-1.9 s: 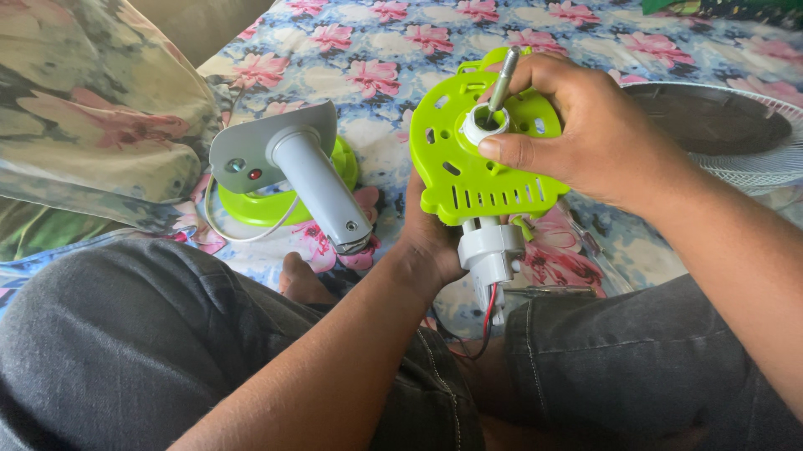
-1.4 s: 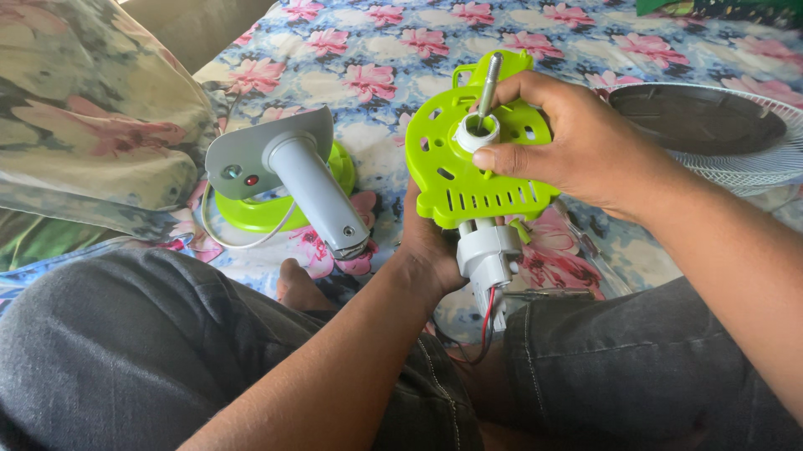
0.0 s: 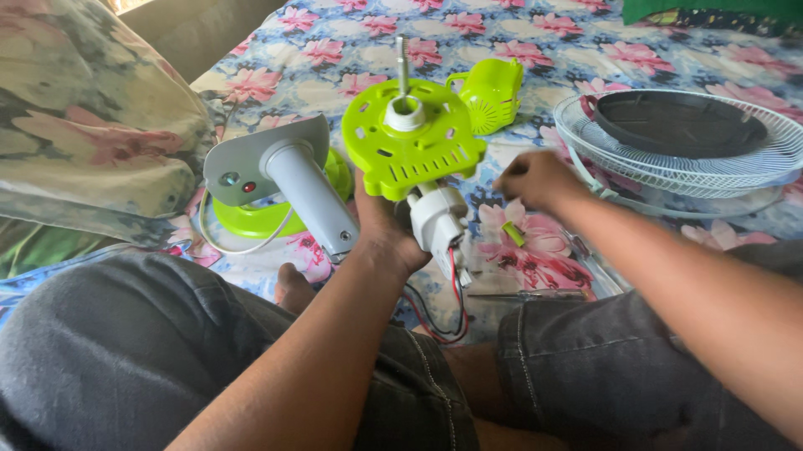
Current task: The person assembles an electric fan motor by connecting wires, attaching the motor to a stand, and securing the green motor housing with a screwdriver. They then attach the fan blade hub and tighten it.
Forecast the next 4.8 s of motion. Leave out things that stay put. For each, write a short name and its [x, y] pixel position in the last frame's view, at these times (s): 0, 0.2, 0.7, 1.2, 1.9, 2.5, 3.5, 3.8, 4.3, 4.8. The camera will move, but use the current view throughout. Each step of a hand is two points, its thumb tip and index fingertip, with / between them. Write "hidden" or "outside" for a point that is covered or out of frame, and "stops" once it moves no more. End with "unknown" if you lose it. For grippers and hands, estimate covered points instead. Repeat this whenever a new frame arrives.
fan motor with green front plate: [413, 150] [436, 158] [466, 168] [487, 182] [495, 188] [482, 183] [474, 208] [467, 215] stops
small screw: hidden hidden [511, 88] [486, 125] [496, 134] [562, 37] [442, 167] [440, 189] [433, 191] hidden
left hand: [363, 150]/[428, 155] [384, 150]/[446, 154] [411, 151]/[480, 160] [436, 165]/[493, 182] [442, 166]/[489, 188] [434, 164]/[494, 176] [408, 202]/[477, 196] [401, 208]/[472, 198] [399, 208]/[465, 203] [400, 208]/[464, 205]
right hand: [497, 185]/[503, 185] [514, 132]/[516, 128] [526, 90]/[517, 84] [502, 129]/[489, 116] [500, 128]/[499, 125] [578, 33]/[572, 36] [450, 170]/[443, 149] [450, 193]/[449, 171] [446, 196]/[438, 182] [447, 193]/[450, 178]

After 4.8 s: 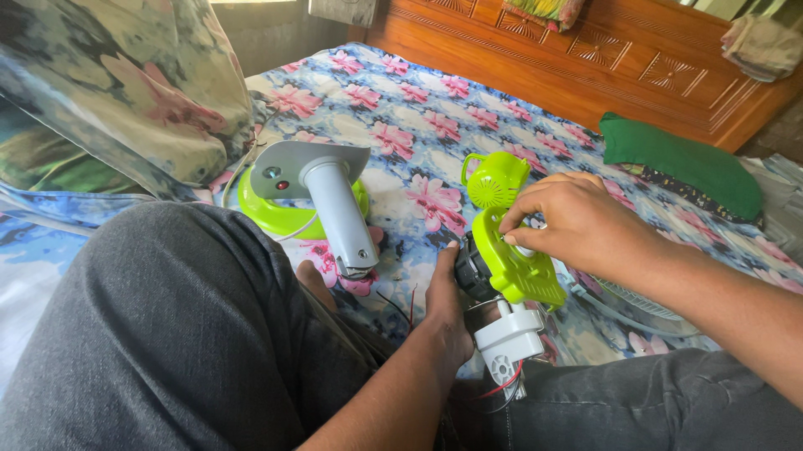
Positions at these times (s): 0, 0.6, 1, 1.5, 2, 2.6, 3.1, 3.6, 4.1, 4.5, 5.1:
fan motor with green front plate: [503, 267] [503, 267] [503, 267] [498, 256] [480, 236] [491, 247] [495, 251] [498, 254] [503, 259] [509, 279] [521, 287]
clear-handled screwdriver: hidden hidden hidden hidden hidden [634, 181] [587, 203] [570, 216] [600, 237] [596, 280] [612, 299]
left hand: [453, 243]/[503, 257] [454, 241]/[498, 260] [454, 242]/[496, 261] [446, 239]/[499, 249] [426, 217]/[475, 228] [440, 222]/[475, 239] [447, 224]/[482, 246] [452, 222]/[481, 249] [458, 219]/[460, 246] [481, 228]/[473, 250] [499, 234]/[481, 255]
right hand: [512, 241]/[512, 231] [507, 242]/[512, 231] [515, 244]/[515, 232] [607, 175]/[600, 172] [550, 334]/[568, 331] [660, 204]/[648, 190] [597, 217]/[589, 199] [599, 205]/[600, 204] [617, 242]/[620, 234] [635, 270]/[641, 293] [643, 311]/[648, 318]

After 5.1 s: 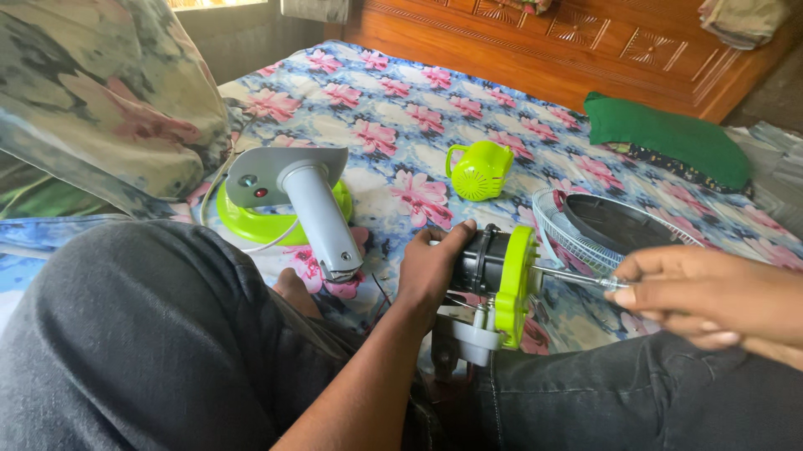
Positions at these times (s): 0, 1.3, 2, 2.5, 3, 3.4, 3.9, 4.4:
fan motor with green front plate: [496, 276] [471, 274] [472, 273] [472, 265] [464, 246] [468, 250] [471, 253] [486, 254]
clear-handled screwdriver: [590, 279] [584, 307] [539, 291] [605, 302] [545, 282] [553, 264] [559, 263] [560, 254]
left hand: [468, 224]/[456, 247] [449, 216]/[436, 233] [448, 216]/[435, 232] [445, 210]/[435, 227] [416, 216]/[460, 229] [439, 232]/[496, 242] [457, 238]/[502, 249] [464, 235]/[528, 257]
right hand: [616, 290]/[623, 296] [580, 293]/[564, 319] [554, 301]/[553, 313] [573, 286]/[582, 296] [536, 250]/[537, 261] [535, 239]/[525, 245] [545, 241]/[533, 245] [550, 231]/[533, 234]

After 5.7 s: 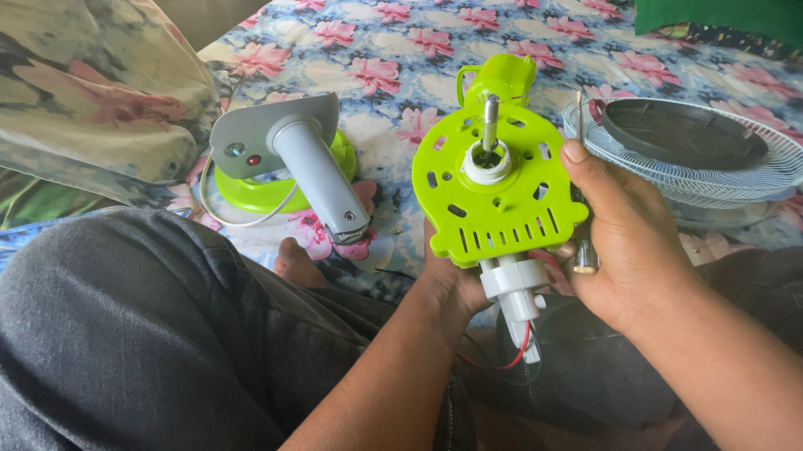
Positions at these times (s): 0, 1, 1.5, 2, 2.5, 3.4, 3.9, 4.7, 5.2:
fan motor with green front plate: [494, 194] [390, 128] [371, 118] [413, 147] [432, 147] [452, 151] [456, 150] [472, 176] [464, 167]
clear-handled screwdriver: [582, 188] [638, 186] [521, 235] [543, 196] [589, 113] [547, 100] [557, 108] [584, 190] [609, 146]
left hand: [445, 162]/[525, 156] [337, 120]/[416, 99] [305, 126]/[376, 108] [343, 128]/[413, 125] [358, 125]/[437, 115] [359, 114]/[433, 114] [362, 111]/[437, 112] [396, 128]/[442, 142] [383, 123]/[431, 134]
right hand: [579, 157]/[553, 162] [621, 162]/[620, 176] [515, 258]/[520, 255] [510, 245]/[510, 247] [561, 106]/[548, 113] [514, 101]/[505, 103] [520, 104]/[515, 117] [555, 146]/[550, 157] [636, 175]/[628, 147]

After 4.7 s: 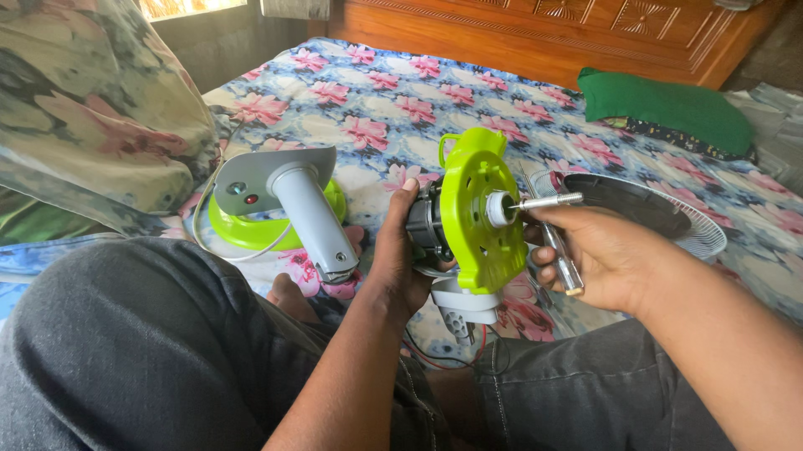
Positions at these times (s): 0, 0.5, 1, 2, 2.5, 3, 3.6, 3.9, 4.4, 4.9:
fan motor with green front plate: [467, 225] [461, 217] [462, 216] [466, 244] [464, 250] [470, 253] [468, 260] [472, 266] [470, 261] [477, 269]
clear-handled screwdriver: [555, 244] [574, 212] [565, 218] [593, 277] [576, 288] [567, 287] [577, 305] [593, 330] [593, 320] [587, 327]
left hand: [409, 182]/[443, 196] [399, 177]/[435, 188] [400, 176]/[437, 192] [418, 188]/[437, 191] [413, 189]/[434, 189] [415, 187]/[437, 186] [421, 191]/[443, 197] [425, 198]/[442, 203] [425, 199]/[448, 205] [431, 200]/[450, 203]
right hand: [533, 208]/[528, 216] [594, 235]/[588, 214] [580, 239]/[572, 222] [605, 279]/[591, 280] [601, 282]/[617, 304] [595, 314]/[581, 304] [600, 334]/[581, 316] [615, 323]/[658, 360] [622, 312]/[678, 350] [603, 321]/[593, 340]

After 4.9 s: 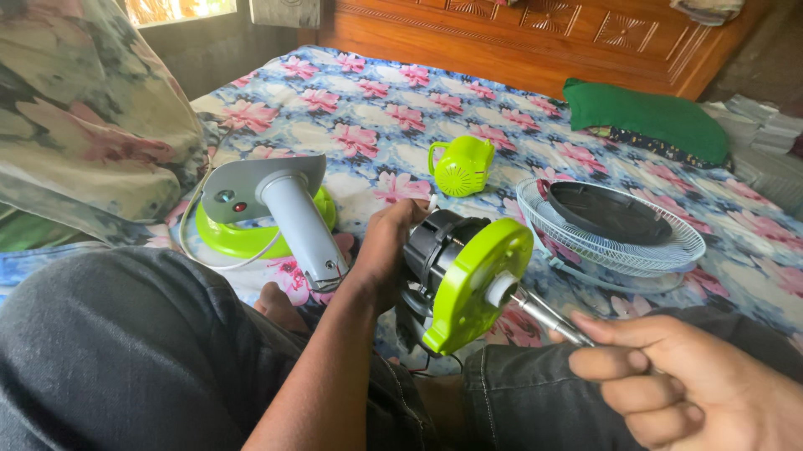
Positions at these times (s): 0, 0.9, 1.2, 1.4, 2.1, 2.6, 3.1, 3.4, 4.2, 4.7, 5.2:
fan motor with green front plate: [464, 276] [467, 279] [466, 277] [469, 283] [455, 254] [452, 252] [451, 256] [454, 261] [412, 221] [421, 227] [456, 262]
clear-handled screwdriver: [571, 331] [583, 337] [558, 308] [589, 335] [622, 290] [539, 279] [570, 286] [547, 288] [545, 270] hidden hidden
left hand: [418, 208]/[437, 211] [422, 214]/[437, 222] [416, 212]/[440, 219] [416, 217]/[442, 223] [400, 215]/[437, 222] [396, 217]/[429, 224] [401, 213]/[424, 221] [400, 213]/[417, 224] [351, 202]/[372, 200] [354, 209]/[401, 203] [401, 207]/[428, 223]
right hand: [586, 325]/[577, 344] [587, 321]/[612, 349] [576, 350]/[577, 337] [595, 332]/[590, 343] [626, 282]/[607, 262] [545, 302]/[528, 268] [559, 306]/[543, 268] [560, 306]/[548, 282] [556, 294]/[553, 286] [516, 240]/[475, 255] [504, 266]/[488, 255]

